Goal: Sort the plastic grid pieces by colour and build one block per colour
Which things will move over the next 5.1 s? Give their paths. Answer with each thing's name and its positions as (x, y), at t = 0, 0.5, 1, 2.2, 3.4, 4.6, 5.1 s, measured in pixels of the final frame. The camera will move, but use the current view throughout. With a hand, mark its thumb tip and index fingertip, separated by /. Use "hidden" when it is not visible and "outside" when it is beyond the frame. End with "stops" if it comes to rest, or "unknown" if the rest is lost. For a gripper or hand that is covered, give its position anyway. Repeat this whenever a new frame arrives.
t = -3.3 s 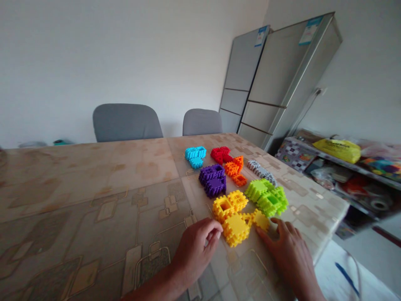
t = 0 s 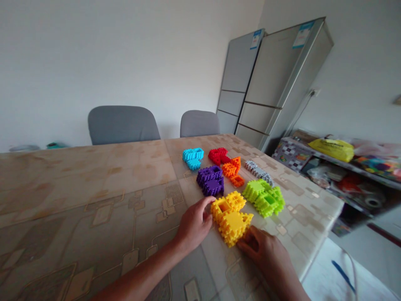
left hand: (206, 218)/(215, 200) (199, 223)/(209, 209) (193, 252)/(207, 251) stops
right hand: (243, 242)/(246, 246) (262, 224)/(266, 234) (252, 228)/(248, 219) (242, 233)/(242, 211) (250, 219)/(242, 205) (242, 176)/(235, 176) (284, 167)/(276, 169)

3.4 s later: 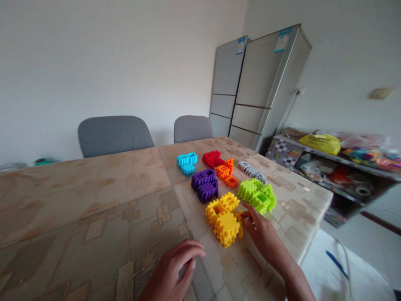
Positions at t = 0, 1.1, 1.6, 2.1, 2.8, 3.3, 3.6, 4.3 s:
bunch of yellow grid pieces: (224, 218) (224, 218) (224, 218) (224, 218) (228, 219) (229, 220) (223, 225) (120, 248)
bunch of lime green grid pieces: (257, 196) (257, 196) (257, 196) (257, 196) (257, 196) (253, 201) (248, 211) (208, 233)
bunch of grey grid pieces: (252, 171) (252, 171) (252, 171) (249, 170) (244, 166) (237, 171) (232, 172) (187, 187)
bunch of orange grid pieces: (226, 172) (226, 172) (226, 172) (226, 172) (226, 172) (226, 172) (223, 173) (217, 171)
bunch of purple grid pieces: (205, 185) (205, 185) (205, 185) (205, 185) (205, 185) (205, 185) (205, 185) (177, 183)
right hand: (247, 219)/(239, 206) (235, 177)/(228, 178) (276, 164)/(270, 167) (254, 167)/(250, 165) (248, 167)/(247, 167) (239, 173)/(239, 173) (233, 176)/(234, 175) (191, 183)/(193, 181)

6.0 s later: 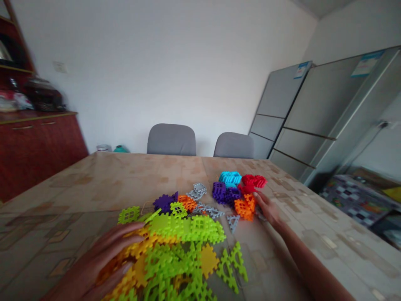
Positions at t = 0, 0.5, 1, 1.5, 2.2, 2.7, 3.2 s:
bunch of yellow grid pieces: (128, 261) (115, 277) (107, 246) stops
bunch of lime green grid pieces: (179, 255) (159, 265) (152, 228) stops
bunch of orange grid pieces: (245, 207) (186, 232) (189, 234) stops
bunch of purple grid pieces: (226, 194) (226, 194) (226, 194) (214, 193) (212, 212) (196, 217) (196, 217)
bunch of red grid pieces: (253, 183) (253, 183) (253, 183) (249, 190) (233, 197) (216, 210) (216, 210)
bunch of light blue grid pieces: (230, 179) (230, 179) (230, 179) (228, 182) (222, 176) (218, 179) (203, 191)
left hand: (126, 264)/(141, 241) (133, 242)/(145, 232) (166, 193)/(167, 179) (203, 181)/(204, 176) (195, 205)/(197, 199) (119, 210)/(126, 202) (145, 201)/(149, 194)
right hand: (249, 192)/(248, 198) (198, 226)/(192, 218) (260, 173)/(262, 170) (241, 179)/(241, 177) (207, 188)/(202, 189) (220, 172)/(220, 169) (200, 184)/(200, 183)

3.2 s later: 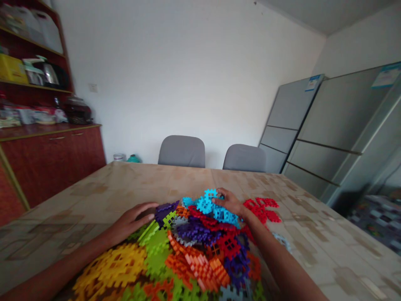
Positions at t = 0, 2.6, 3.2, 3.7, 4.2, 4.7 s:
bunch of red grid pieces: (226, 237) (207, 237) (193, 248) (187, 260) stops
bunch of light blue grid pieces: (213, 207) (187, 212) (184, 250) (181, 243) stops
left hand: (155, 215)/(159, 207) (182, 193)/(183, 187) (166, 248)/(182, 233) (161, 202)/(163, 200) (161, 204)/(161, 201) unknown
right hand: (210, 199)/(210, 198) (191, 197)/(190, 194) (207, 224)/(198, 221) (196, 190)/(196, 184) (191, 204)/(190, 201) (195, 192)/(195, 188)

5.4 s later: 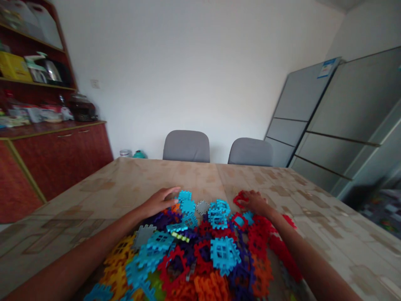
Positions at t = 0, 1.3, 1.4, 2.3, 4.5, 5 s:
bunch of yellow grid pieces: (119, 263) (119, 263) (94, 271) (78, 294) (70, 275) (69, 276)
bunch of orange grid pieces: (204, 289) outside outside (181, 284) (153, 258) (141, 258)
bunch of purple grid pieces: (241, 263) (233, 249) (229, 245) (225, 258) (192, 256) (180, 257)
bunch of red grid pieces: (200, 255) (200, 255) (200, 255) (268, 239) (223, 223) (221, 213)
bunch of light blue grid pieces: (191, 236) (168, 250) (168, 243) (170, 242) (155, 228) (152, 223)
right hand: (236, 197)/(236, 192) outside/(201, 278) outside/(191, 274) (276, 219)/(273, 215) outside/(200, 285) (203, 251)/(195, 238)

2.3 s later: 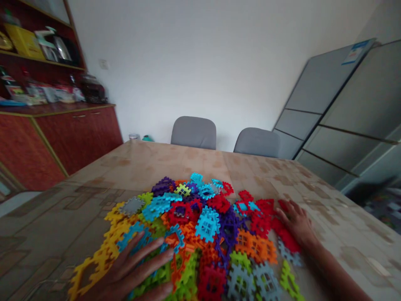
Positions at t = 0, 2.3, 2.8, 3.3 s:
bunch of yellow grid pieces: (113, 238) (105, 224) stops
bunch of lime green grid pieces: (175, 280) hidden (123, 277) (123, 277)
bunch of orange grid pieces: (191, 242) (168, 221) (159, 220) (159, 220)
bunch of purple grid pieces: (229, 227) (200, 224) (190, 224) (191, 222)
bunch of red grid pieces: (266, 219) (228, 201) (226, 192) (224, 195)
bunch of light blue grid pieces: (182, 211) (168, 200) (165, 196) (165, 196)
right hand: (277, 202)/(274, 200) (212, 296)/(207, 245) (210, 220)/(203, 210) (233, 197)/(233, 194)

